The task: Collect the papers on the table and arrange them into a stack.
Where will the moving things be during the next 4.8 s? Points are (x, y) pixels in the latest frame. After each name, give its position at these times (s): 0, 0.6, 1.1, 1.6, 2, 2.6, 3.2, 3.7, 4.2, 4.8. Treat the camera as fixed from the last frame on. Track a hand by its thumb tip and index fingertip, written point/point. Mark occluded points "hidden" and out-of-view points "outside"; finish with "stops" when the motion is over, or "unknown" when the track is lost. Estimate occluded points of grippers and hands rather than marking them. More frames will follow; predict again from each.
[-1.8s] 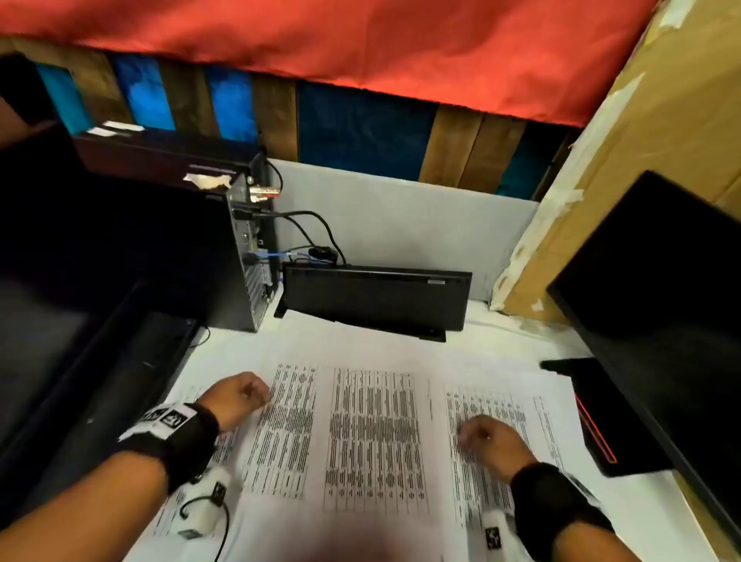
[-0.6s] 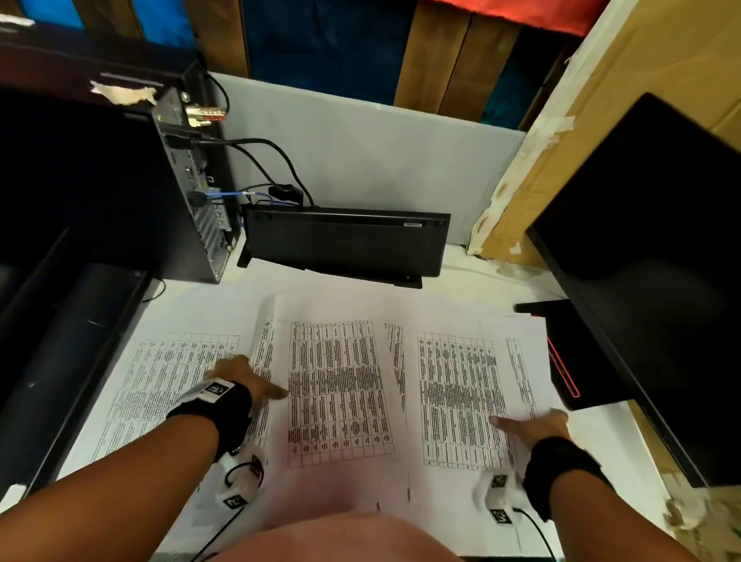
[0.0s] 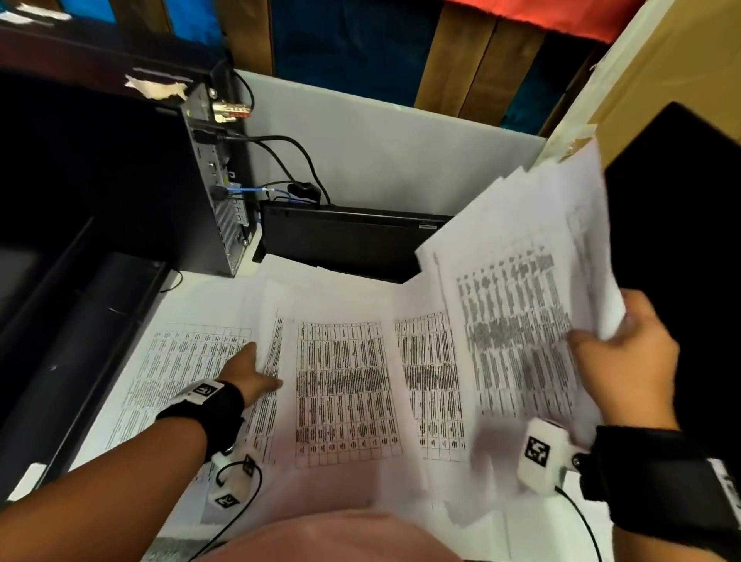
stack of printed white papers: (365, 388) (386, 342) (340, 387) (349, 386) (368, 389) (355, 382) (387, 384) (375, 382) (377, 363) (342, 387)
left hand: (284, 385)/(263, 355) (283, 384)/(256, 344) (291, 351)/(261, 346) (281, 386)/(276, 358) (351, 388)/(325, 343) (322, 380)/(311, 361) (311, 365)/(306, 354) (277, 379)/(251, 348) (267, 380)/(213, 345) (255, 367)/(209, 360)
right hand: (576, 330)/(594, 293) (506, 305)/(527, 271) (397, 393)/(425, 371) (434, 397)/(484, 401) (418, 383)/(460, 378) (450, 409)/(442, 401) (480, 404)/(479, 391) (491, 389)/(494, 378) (539, 284)/(556, 283) (380, 385)/(403, 376)

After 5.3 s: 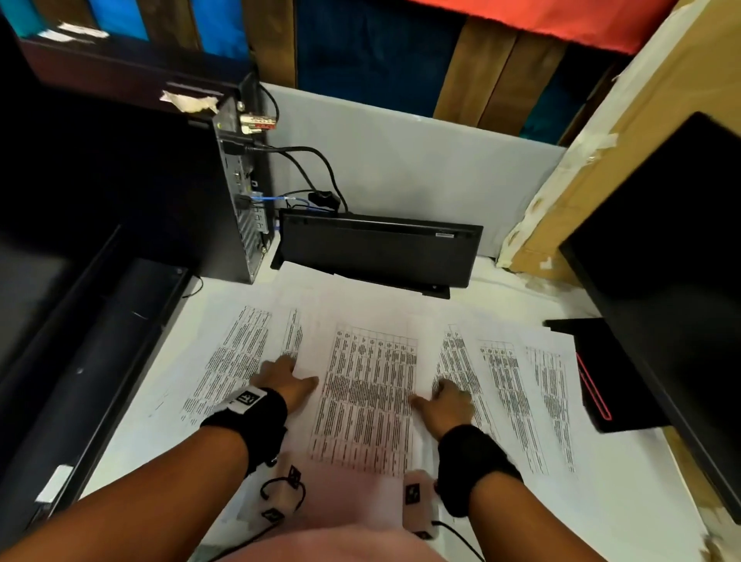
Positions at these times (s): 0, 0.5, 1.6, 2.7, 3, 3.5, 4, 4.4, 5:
stack of printed white papers: (365, 400) (378, 397) (375, 390) (380, 358) (348, 389) (370, 394) (369, 392) (373, 392) (378, 388)
left hand: (324, 377)/(295, 365) (352, 396)/(340, 374) (298, 390)/(281, 373) (303, 345)/(289, 354) (329, 385)/(288, 361) (311, 401)/(286, 366) (309, 403)/(287, 370) (308, 401)/(286, 369) (310, 402)/(294, 369)
right hand: (404, 394)/(427, 390) (408, 399)/(423, 388) (507, 434)/(557, 413) (438, 365)/(447, 344) (393, 406)/(401, 393) (517, 422)/(563, 419) (495, 423)/(528, 417) (506, 371)/(505, 391) (544, 393)/(545, 381)

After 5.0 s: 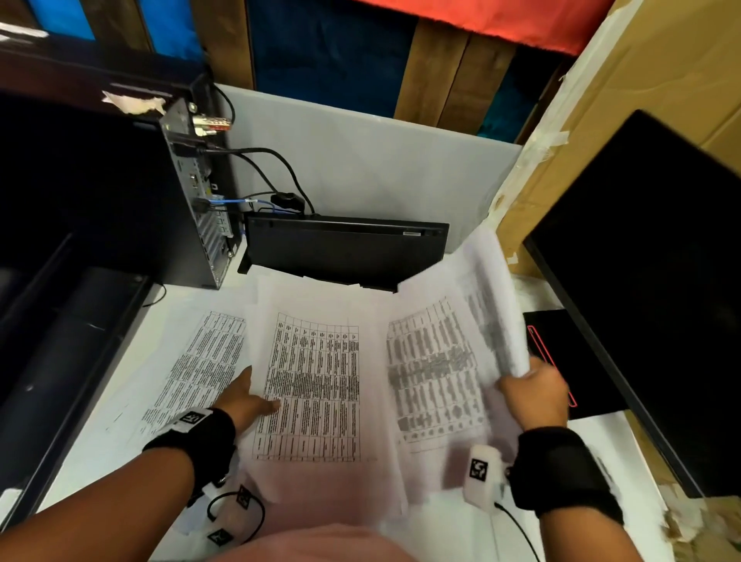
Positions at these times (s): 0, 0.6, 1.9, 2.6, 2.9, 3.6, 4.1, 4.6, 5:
stack of printed white papers: (347, 388) (334, 386) (330, 389) (340, 357) (317, 381) (311, 381) (348, 357) (330, 393) (331, 391)
left hand: (280, 407)/(264, 374) (276, 352)/(266, 338) (251, 409)/(235, 359) (253, 408)/(224, 339) (242, 354)/(237, 352) (272, 396)/(273, 348) (276, 364)/(283, 338) (222, 381)/(154, 358) (227, 388)/(156, 365)
right hand: (507, 383)/(507, 372) (392, 398)/(416, 369) (436, 383)/(442, 381) (538, 267)/(546, 271) (377, 367)/(390, 362) (347, 385)/(386, 361) (386, 367)/(397, 350) (408, 402)/(415, 393) (407, 392)/(413, 384)

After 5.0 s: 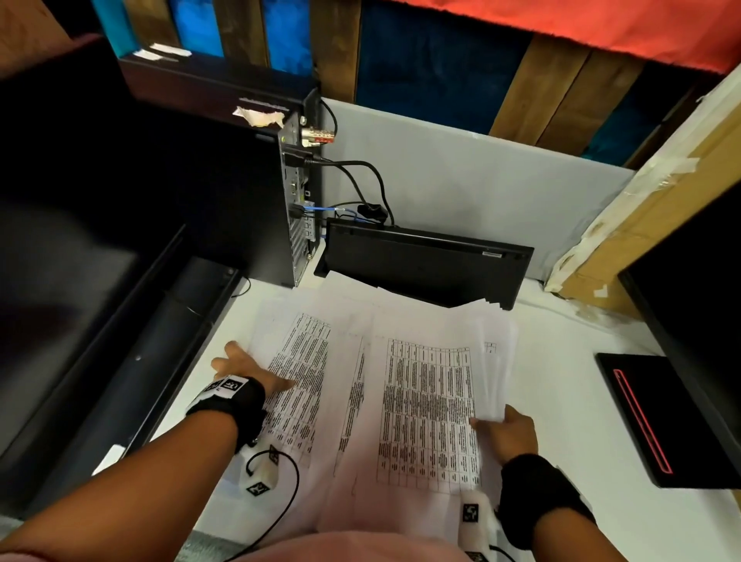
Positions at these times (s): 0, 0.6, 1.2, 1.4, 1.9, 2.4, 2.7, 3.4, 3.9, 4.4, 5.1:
stack of printed white papers: (394, 406) (388, 392) (390, 380) (404, 410) (425, 413) (412, 406) (405, 400) (401, 406) (394, 377) (411, 390) (377, 403)
left hand: (296, 385)/(237, 353) (265, 318)/(264, 318) (343, 357)/(339, 342) (370, 395)/(351, 377) (352, 387)/(283, 339) (359, 366)/(320, 357) (326, 351)/(307, 358) (319, 367)/(314, 351) (287, 315)/(289, 308) (273, 389)/(263, 379) (300, 365)/(282, 365)
right hand: (471, 421)/(480, 414) (473, 424)/(481, 416) (477, 423)/(484, 409) (464, 397)/(483, 402) (508, 450)/(524, 435) (471, 416)/(474, 411) (469, 412)/(472, 406) (482, 433)/(485, 424) (521, 430)/(534, 408) (657, 341)/(666, 333) (416, 399)/(434, 386)

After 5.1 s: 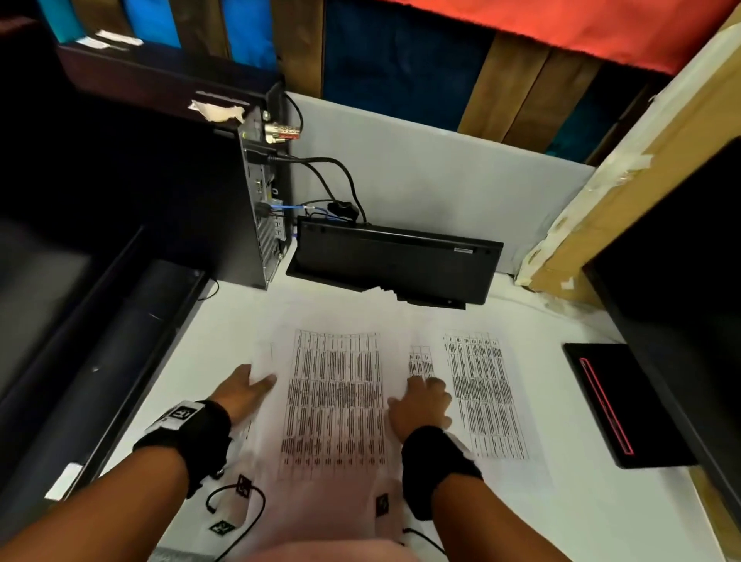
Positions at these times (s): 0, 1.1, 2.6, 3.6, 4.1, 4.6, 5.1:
stack of printed white papers: (353, 403) (368, 402) (352, 398) (356, 415) (359, 396) (355, 404) (370, 373)
left hand: (273, 369)/(254, 369) (294, 409)/(276, 388) (286, 411)/(262, 375) (305, 412)/(275, 364) (292, 398)/(297, 354) (278, 411)/(270, 381) (270, 346)/(267, 361)
right hand: (391, 397)/(410, 383) (482, 392)/(488, 386) (443, 401)/(450, 400) (426, 394)/(458, 389) (444, 390)/(444, 386) (533, 335)/(532, 321) (446, 352)/(453, 340)

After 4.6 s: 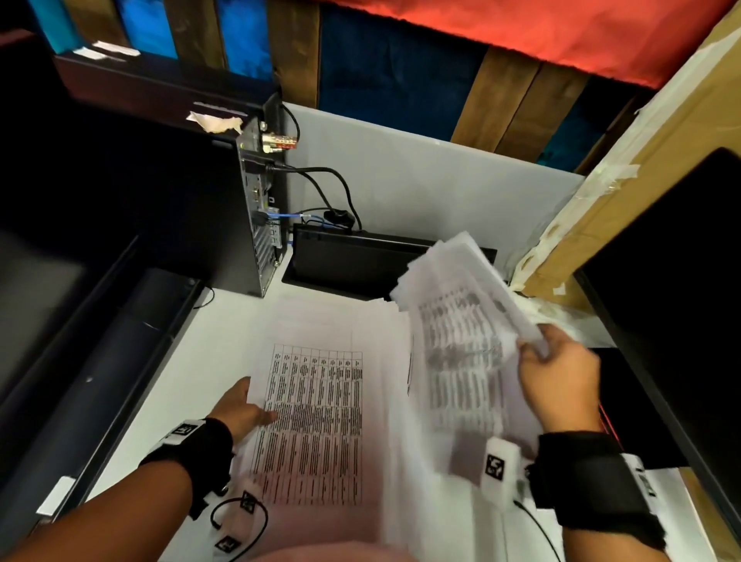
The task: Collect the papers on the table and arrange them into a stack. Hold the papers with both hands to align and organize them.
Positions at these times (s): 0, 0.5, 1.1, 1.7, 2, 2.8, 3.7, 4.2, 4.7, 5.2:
stack of printed white papers: (353, 411) (368, 380) (341, 410) (384, 278) (381, 305) (387, 293) (394, 296) stops
left hand: (275, 420)/(266, 389) (267, 354)/(263, 369) (294, 405)/(289, 365) (304, 324)/(305, 300) (329, 335)/(322, 307) (342, 298)/(329, 258) (343, 279)/(336, 238) (315, 229)/(315, 203) (317, 218)/(314, 206) (311, 229)/(308, 218)
right hand: (528, 341)/(527, 328) (443, 358)/(449, 346) (379, 405)/(416, 390) (428, 346)/(442, 316) (416, 354)/(430, 317) (428, 325)/(447, 293) (443, 295)/(492, 261) (432, 319)/(486, 274) (429, 314)/(486, 289) (429, 308)/(490, 263)

